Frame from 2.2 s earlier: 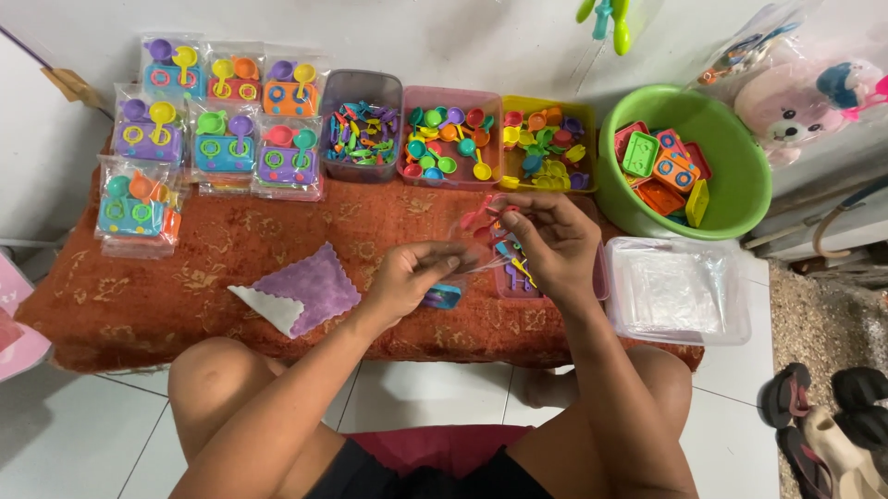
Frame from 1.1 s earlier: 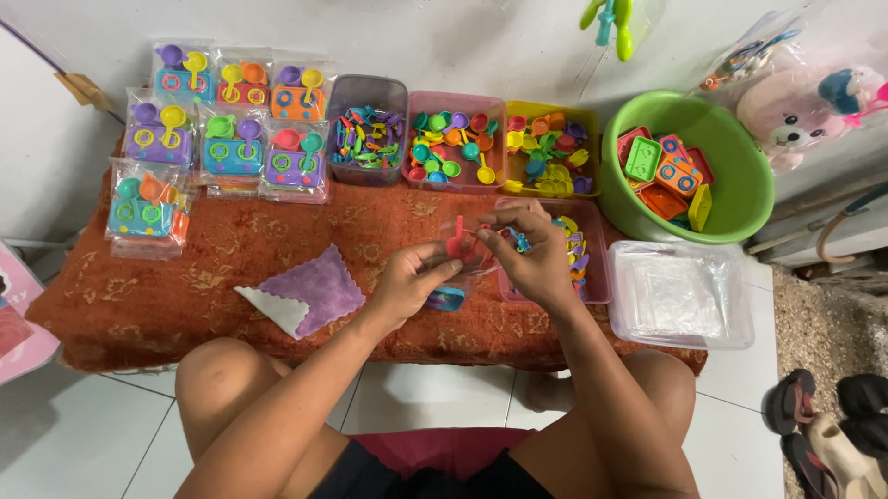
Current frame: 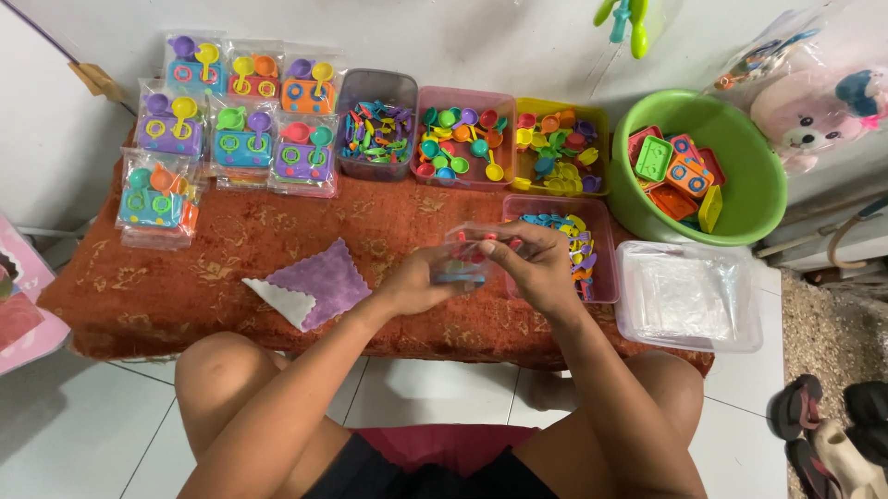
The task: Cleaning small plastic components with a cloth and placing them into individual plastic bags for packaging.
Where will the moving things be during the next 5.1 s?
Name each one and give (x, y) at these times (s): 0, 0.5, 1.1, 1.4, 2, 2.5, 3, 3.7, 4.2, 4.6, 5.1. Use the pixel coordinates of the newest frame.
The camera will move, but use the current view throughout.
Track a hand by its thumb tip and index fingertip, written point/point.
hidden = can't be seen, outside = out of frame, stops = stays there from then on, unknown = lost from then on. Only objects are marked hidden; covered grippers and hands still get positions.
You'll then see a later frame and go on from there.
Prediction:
clear plastic bag: (466, 252) (501, 257) (488, 244) (490, 241) (472, 218) (475, 212) (486, 218) (488, 216) (491, 216) (490, 212) (477, 208)
blue toy stove: (455, 277) (478, 324) (474, 317) (476, 314) (470, 296) (473, 290) (474, 293) (476, 289) (474, 285) (472, 282) (471, 278)
red toy utensils: (486, 244) (511, 225) (485, 250) (487, 266) (465, 259) (468, 252) (474, 256) (477, 258) (478, 263) (477, 256) (474, 267)
left hand: (476, 288)/(480, 261) (487, 319)/(506, 295) (481, 304)/(499, 276) (481, 307)/(489, 287) (479, 286)/(477, 278) (474, 283)/(476, 274) (479, 288)/(483, 278) (477, 286)/(482, 281) (468, 280)/(474, 278) (453, 274)/(463, 268) (481, 292)/(478, 247)
right hand: (467, 241)/(472, 227) (504, 210)/(507, 203) (497, 219)/(495, 211) (512, 211)/(503, 206) (490, 244)/(488, 230) (489, 242)/(496, 238) (471, 248)/(481, 243) (467, 258)/(476, 239) (467, 245)/(471, 242) (478, 231)/(479, 230) (487, 231)/(483, 227)

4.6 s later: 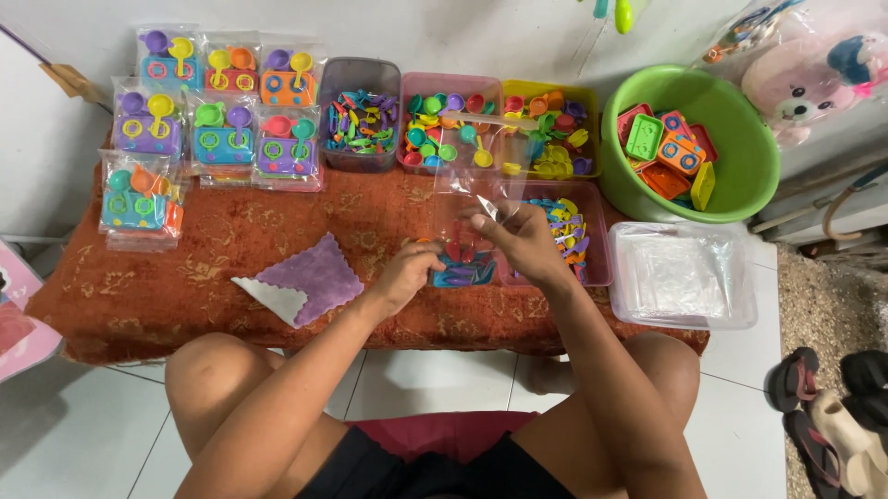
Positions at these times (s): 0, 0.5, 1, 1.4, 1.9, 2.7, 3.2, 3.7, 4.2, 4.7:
clear plastic bag: (476, 198) (462, 195) (462, 213) (464, 235) (480, 196) (401, 198) (385, 201) (444, 242) (457, 249) (451, 243)
blue toy stove: (462, 270) (460, 267) (459, 258) (459, 264) (437, 255) (398, 239) (398, 261) (437, 302) stops
red toy utensils: (465, 244) (461, 256) (459, 256) (459, 261) hidden hidden hidden hidden hidden hidden
green toy pot: (443, 248) (443, 248) (443, 248) (443, 248) (443, 248) (440, 253) (444, 247) (504, 180) (494, 207) (489, 202)
left hand: (443, 263)/(452, 257) (470, 280)/(466, 235) (468, 280)/(467, 246) (471, 283)/(467, 252) (451, 254)/(438, 202) (388, 213)/(400, 192) (368, 204)/(391, 197) (439, 240)/(461, 244) (455, 245)/(462, 238) (468, 247)/(468, 244)
right hand: (462, 218)/(464, 217) (472, 218)/(468, 214) (477, 217)/(473, 211) (475, 217)/(474, 210) (457, 216)/(448, 205) (443, 252)/(441, 241) (440, 250)/(441, 245) (507, 187)/(498, 181) (486, 214)/(492, 203) (473, 225)/(486, 197)

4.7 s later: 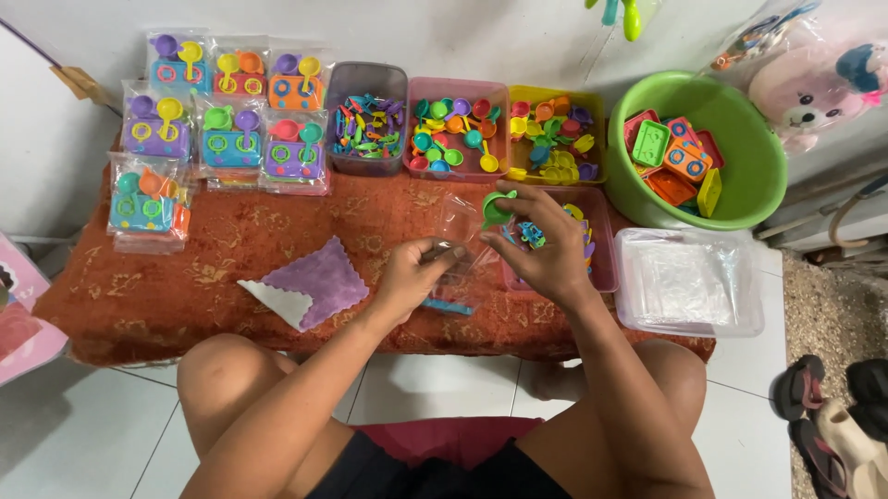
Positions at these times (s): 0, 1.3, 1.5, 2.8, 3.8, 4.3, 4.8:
clear plastic bag: (458, 249) (462, 256) (461, 258) (461, 253) (482, 217) (465, 204) (439, 181)
blue toy stove: (448, 306) (448, 302) (447, 301) (449, 293) (468, 274) (462, 267) (459, 257)
green toy pot: (497, 209) (480, 241) (482, 246) (483, 262) (475, 259) (462, 248) (456, 234)
left hand: (475, 253)/(475, 251) (464, 245)/(474, 236) (460, 245)/(470, 236) (451, 240)/(460, 230) (475, 280)/(476, 258) (472, 270)/(470, 243) (442, 235)/(449, 238)
right hand: (481, 232)/(494, 204) (480, 235)/(478, 225) (480, 240)/(480, 230) (481, 248)/(485, 234) (499, 235)/(507, 189) (480, 244)/(483, 219) (482, 240)/(481, 220)

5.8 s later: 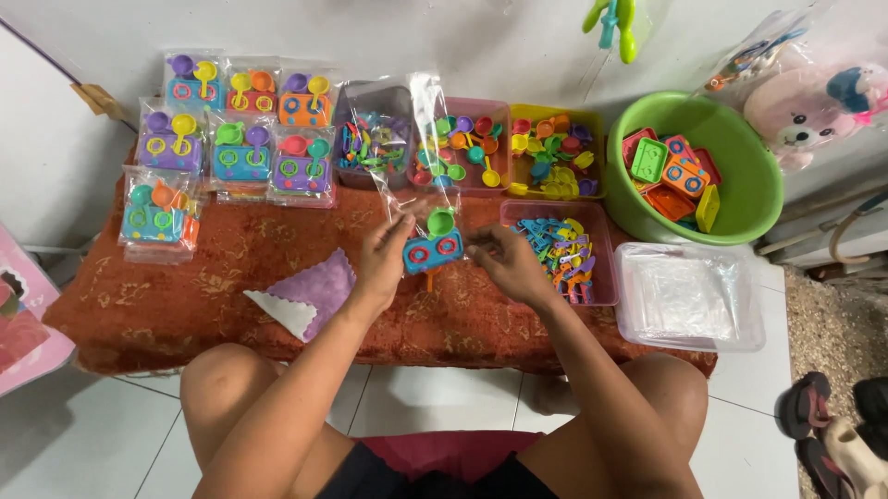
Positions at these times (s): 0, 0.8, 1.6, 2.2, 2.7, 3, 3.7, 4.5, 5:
clear plastic bag: (418, 173) (423, 179) (502, 256) (497, 252) (493, 242) (492, 250) (488, 238) stops
blue toy stove: (433, 251) (423, 264) (473, 320) (476, 309) stops
green toy pot: (440, 222) (438, 238) (494, 307) (496, 298) (493, 292) (495, 293) (491, 287) (489, 287) (483, 286)
orange toy pan: (430, 279) hidden (569, 176) (513, 230) (507, 226) (501, 251) (487, 244) (479, 251) (467, 252)
left hand: (419, 212)/(427, 206) (402, 223)/(414, 220) (469, 286)/(479, 279) (473, 277)/(485, 269) (472, 272)/(487, 268) (477, 272)/(493, 266) (480, 280)/(482, 263) (491, 291)/(484, 282) (487, 282)/(480, 285)
right hand: (470, 251)/(469, 235) (459, 240)/(461, 235) (549, 192)/(550, 171) (524, 203)/(538, 174) (503, 213)/(507, 195) (511, 210)/(509, 201) (489, 248)/(492, 232) (485, 248)/(487, 243) (479, 253)/(479, 244)

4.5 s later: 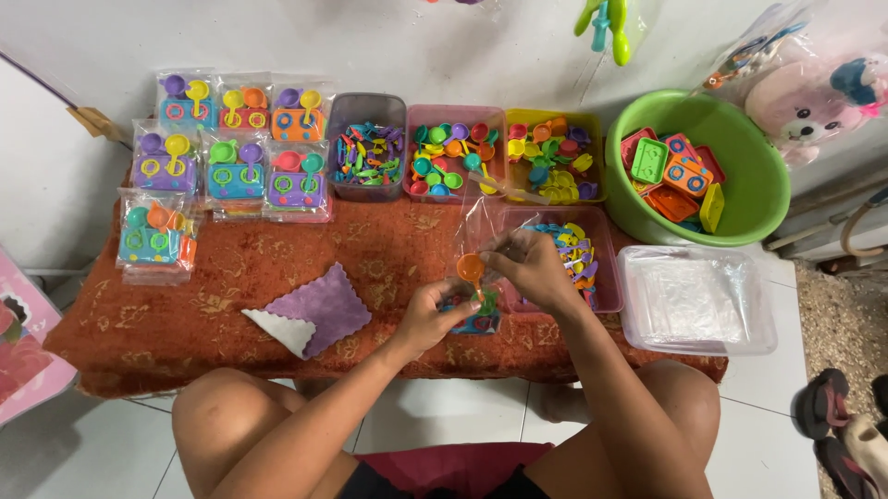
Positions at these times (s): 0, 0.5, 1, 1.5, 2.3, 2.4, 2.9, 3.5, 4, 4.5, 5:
clear plastic bag: (483, 249) (477, 253) (457, 235) (458, 232) (453, 233) (453, 234) (456, 244) (495, 207) (495, 205) (497, 209) (509, 215)
blue toy stove: (473, 320) (471, 320) (460, 306) (459, 302) (456, 292) (456, 293) (459, 296) (468, 276) (468, 275) (469, 274) (478, 283)
green toy pot: (486, 299) (479, 299) (467, 282) (467, 280) (468, 279) (466, 281) (468, 280) (483, 254) (484, 252) (480, 262) (493, 259)
orange toy pan: (470, 268) (459, 268) (439, 250) (443, 253) (447, 263) (447, 266) (445, 283) (462, 247) (462, 242) (466, 248) (473, 250)
left hand: (487, 304)/(480, 294) (483, 295)/(476, 298) (465, 278)/(460, 282) (453, 265)/(448, 277) (438, 253)/(449, 244) (442, 254)/(447, 248) (444, 259)/(446, 246) (454, 278)/(441, 254) (452, 278)/(437, 259) (450, 277)/(438, 261) (459, 284)/(448, 266)
right hand: (480, 260)/(482, 254) (474, 265)/(474, 255) (474, 283)/(475, 266) (476, 277)/(483, 268) (481, 274)/(476, 264) (480, 276)/(475, 268) (478, 278)/(476, 268) (494, 251)/(496, 239) (494, 250)/(495, 233) (481, 258)/(492, 231) (476, 251)/(485, 241)

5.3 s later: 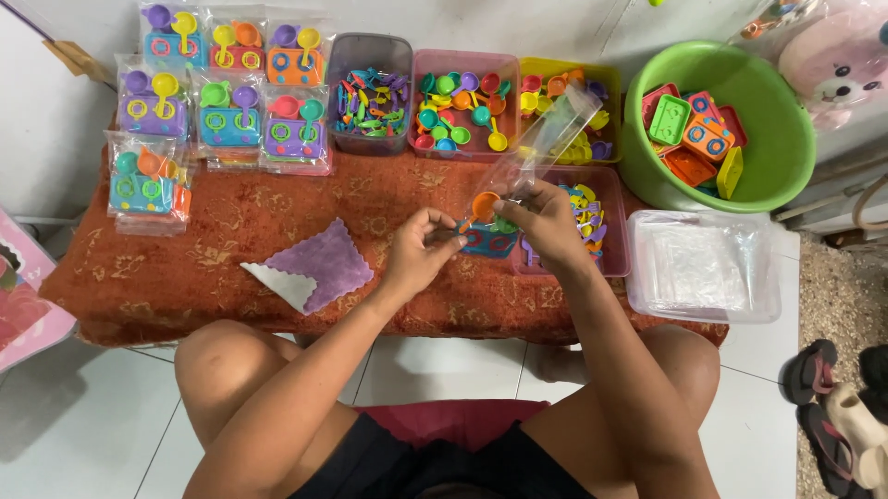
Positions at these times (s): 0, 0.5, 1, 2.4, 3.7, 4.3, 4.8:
clear plastic bag: (524, 172) (519, 162) (488, 160) (474, 167) (464, 157) (461, 177) (461, 203)
blue toy stove: (487, 241) (488, 239) (482, 239) (479, 244) (457, 235) (456, 231) (453, 224)
green toy pot: (505, 219) (504, 220) (496, 209) (484, 218) (471, 216) stops
orange toy pan: (484, 207) (482, 208) (468, 208) (458, 215) (443, 216) stops
left hand: (462, 242)/(453, 226) (468, 234)/(463, 213) (463, 232)/(458, 200) (462, 233)/(462, 194) (438, 200)/(440, 192) (434, 198)/(435, 192) (428, 200)/(429, 192)
right hand: (489, 203)/(494, 195) (493, 191)/(495, 181) (484, 232)/(492, 187) (487, 211)/(492, 202) (485, 201)/(492, 197) (487, 197)/(488, 192) (495, 194)/(500, 187)

